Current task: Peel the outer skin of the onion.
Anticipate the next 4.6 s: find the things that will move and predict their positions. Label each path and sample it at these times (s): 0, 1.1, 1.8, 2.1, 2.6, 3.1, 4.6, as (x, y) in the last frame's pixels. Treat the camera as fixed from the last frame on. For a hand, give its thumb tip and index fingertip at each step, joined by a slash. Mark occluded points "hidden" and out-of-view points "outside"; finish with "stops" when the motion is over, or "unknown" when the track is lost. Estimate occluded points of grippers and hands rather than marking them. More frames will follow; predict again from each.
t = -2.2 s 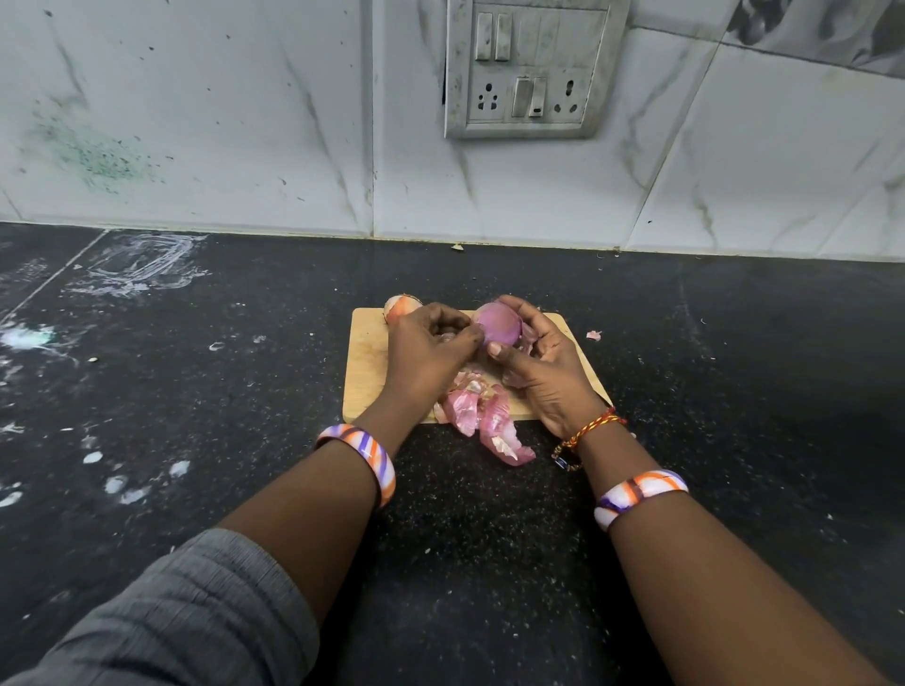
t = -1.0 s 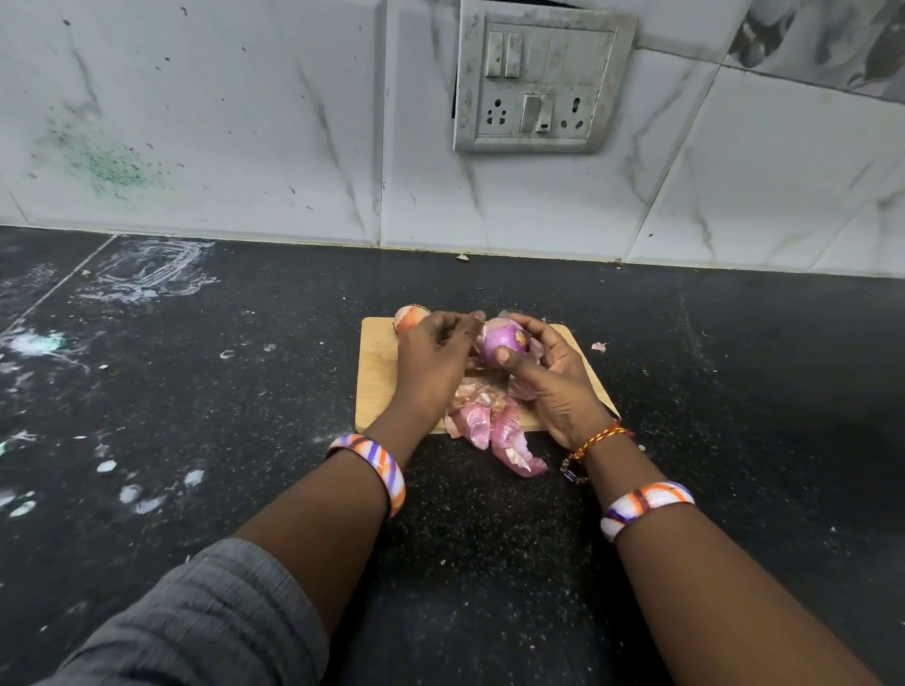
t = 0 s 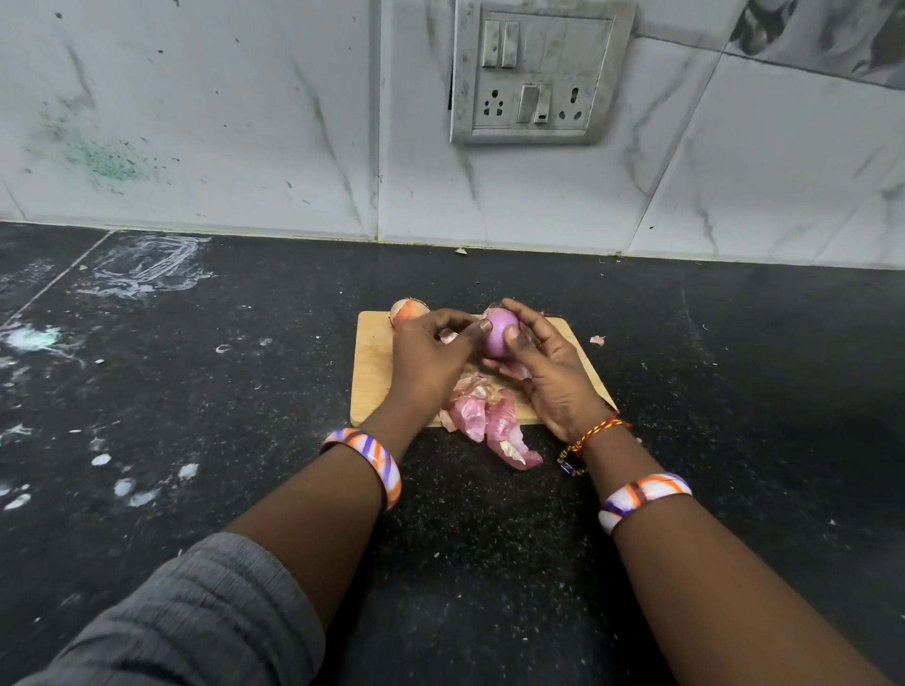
left hand: (484, 323)/(483, 321) (510, 352)/(491, 322) (485, 329)/(482, 318) (483, 334)/(482, 323) (485, 336)/(482, 330) (478, 341)/(474, 342) (479, 339)/(479, 342)
right hand: (504, 334)/(497, 305) (537, 306)/(496, 323) (510, 322)/(501, 301) (510, 325)/(500, 304) (504, 330)/(499, 307) (497, 336)/(496, 307) (497, 340)/(498, 312)

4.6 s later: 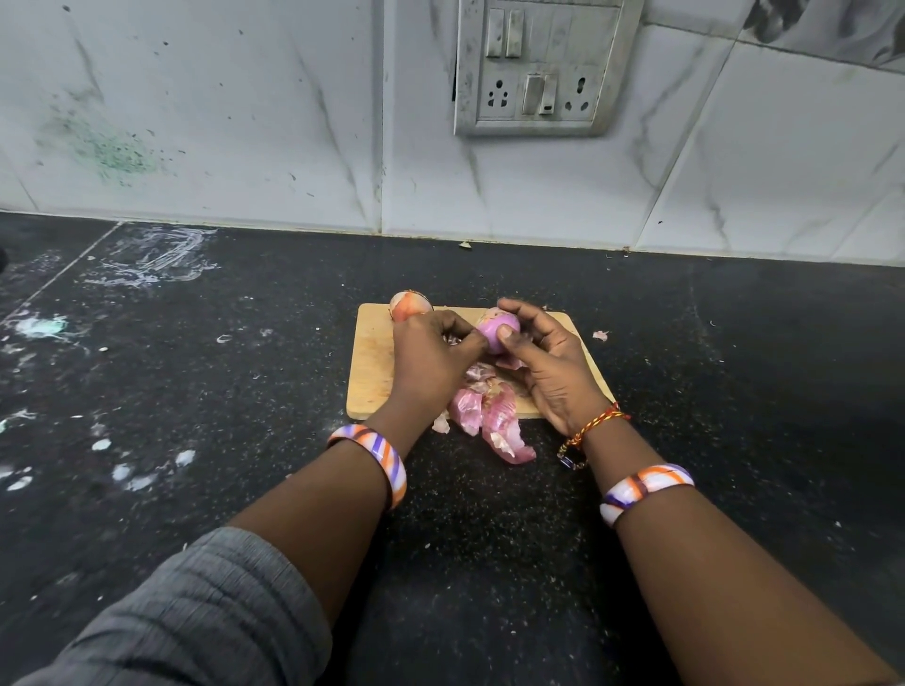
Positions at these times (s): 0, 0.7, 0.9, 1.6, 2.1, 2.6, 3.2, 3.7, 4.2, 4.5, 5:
left hand: (477, 332)/(477, 334) (464, 330)/(463, 330) (464, 323)/(469, 310) (459, 325)/(472, 312) (496, 327)/(492, 294) (485, 327)/(484, 313) (472, 322)/(478, 313) (471, 326)/(479, 328) (485, 328)/(480, 325) (468, 332)/(476, 326) (469, 320)/(477, 324)
right hand: (496, 333)/(497, 305) (535, 311)/(522, 304) (526, 315)/(515, 306) (536, 306)/(509, 297) (543, 298)/(503, 312) (517, 304)/(491, 317) (511, 305)/(484, 321) (499, 316)/(488, 323) (496, 319)/(488, 315) (498, 317)/(489, 317) (507, 311)/(491, 317)

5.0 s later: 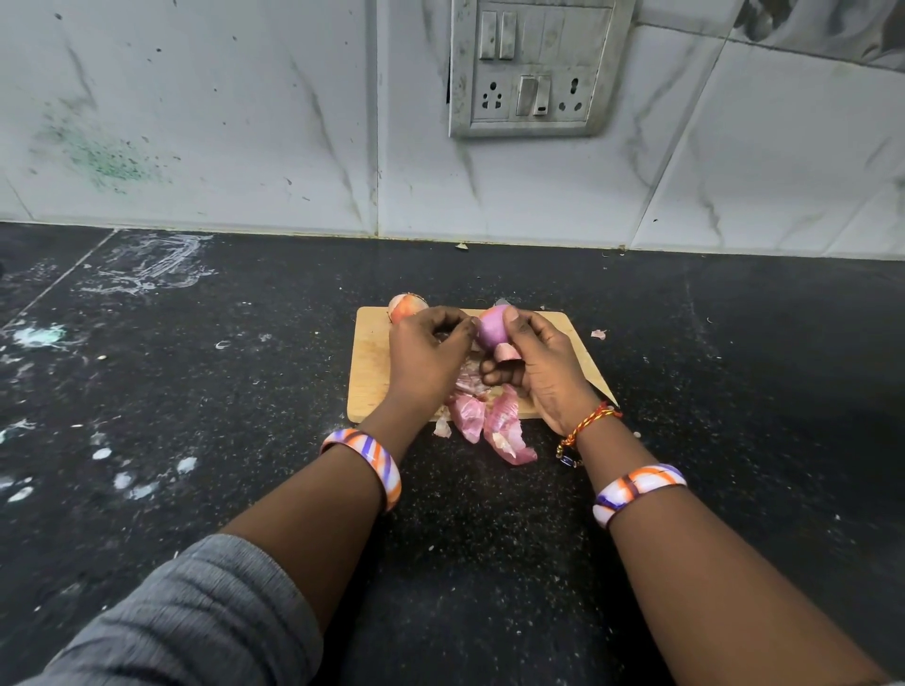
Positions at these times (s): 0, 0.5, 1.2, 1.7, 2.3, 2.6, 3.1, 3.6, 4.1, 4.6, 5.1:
left hand: (468, 321)/(476, 325) (455, 334)/(463, 328) (458, 313)/(465, 322) (482, 325)/(481, 319) (475, 335)/(479, 336) (468, 332)/(469, 336) (476, 322)/(476, 319) (476, 325)/(481, 322) (475, 332)/(476, 334) (474, 335)/(471, 347) (458, 320)/(465, 307)
right hand: (506, 312)/(489, 318) (524, 312)/(495, 319) (491, 335)/(496, 306) (488, 353)/(498, 303) (487, 358)/(493, 308) (485, 355)/(491, 307) (496, 336)/(495, 296) (495, 351)/(495, 301) (491, 359)/(492, 306) (484, 359)/(488, 308) (513, 323)/(502, 301)

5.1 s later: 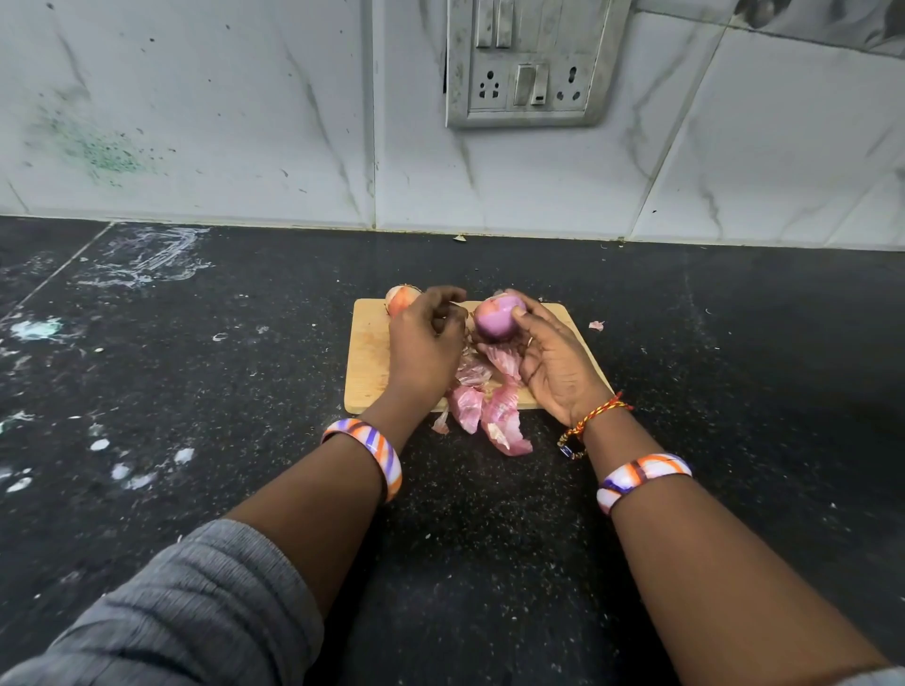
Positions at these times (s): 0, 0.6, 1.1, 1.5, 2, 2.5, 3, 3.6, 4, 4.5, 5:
left hand: (455, 312)/(461, 299) (456, 310)/(460, 313) (445, 319)/(455, 310) (470, 316)/(471, 304) (478, 316)/(485, 303) (477, 327)/(482, 323) (449, 309)/(462, 304) (476, 329)/(480, 327) (470, 333)/(471, 332) (475, 328)/(477, 320) (470, 332)/(468, 334)
right hand: (510, 314)/(499, 292) (496, 323)/(490, 293) (508, 313)/(496, 295) (504, 325)/(495, 291) (507, 303)/(493, 275) (503, 315)/(485, 285) (512, 318)/(495, 295) (502, 335)/(492, 299) (497, 336)/(485, 299) stops

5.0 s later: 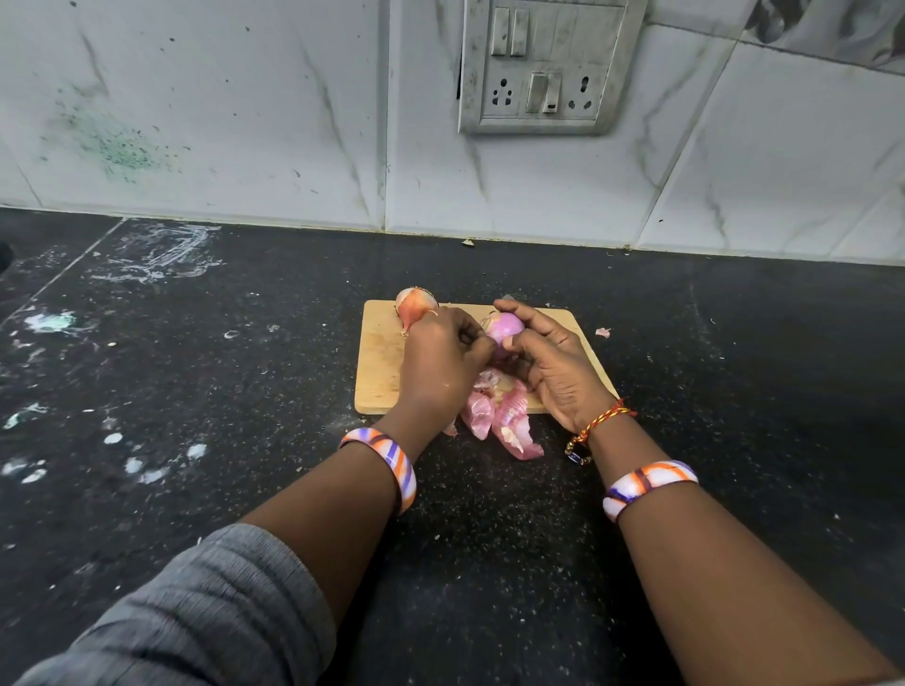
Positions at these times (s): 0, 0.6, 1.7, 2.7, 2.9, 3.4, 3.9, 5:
purple onion: (503, 331) (510, 327) (515, 317) (540, 312) (536, 313) (516, 318) (519, 323) (513, 325)
left hand: (480, 336)/(477, 338) (460, 326)/(464, 324) (486, 318)/(488, 298) (474, 312)/(480, 318) (488, 319)/(481, 331) (508, 335)/(494, 293) (496, 326)/(491, 305) (490, 328)/(486, 312)
right hand: (502, 343)/(491, 307) (524, 325)/(510, 302) (541, 298)/(503, 318) (567, 291)/(503, 319) (563, 292)/(500, 321) (539, 295)/(496, 314) (547, 304)/(502, 323) (531, 302)/(498, 321)

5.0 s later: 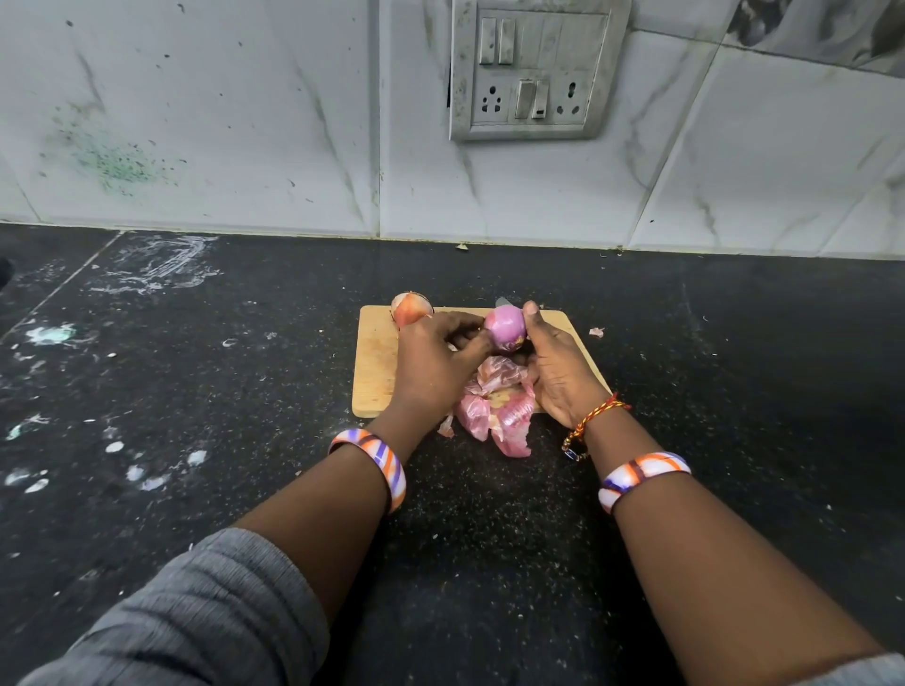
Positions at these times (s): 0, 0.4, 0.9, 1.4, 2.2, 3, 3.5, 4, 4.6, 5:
purple onion: (506, 327) (500, 329) (496, 330) (525, 329) (514, 329) (499, 326) (503, 325) (505, 324) (503, 323) (498, 327)
left hand: (483, 330)/(480, 315) (476, 333)/(475, 332) (470, 335)/(469, 335) (460, 321)/(461, 327) (515, 348)/(506, 300) (465, 326)/(474, 308) (476, 316)/(477, 309) (501, 339)/(485, 304) (456, 327)/(471, 305) (474, 330)/(481, 318)
right hand: (524, 304)/(492, 324) (516, 307)/(487, 323) (514, 304)/(487, 317) (536, 298)/(498, 309) (531, 293)/(489, 317) (515, 310)/(487, 312) (519, 306)/(488, 321) (505, 319)/(500, 314) (516, 313)/(507, 296) (505, 320)/(490, 302)

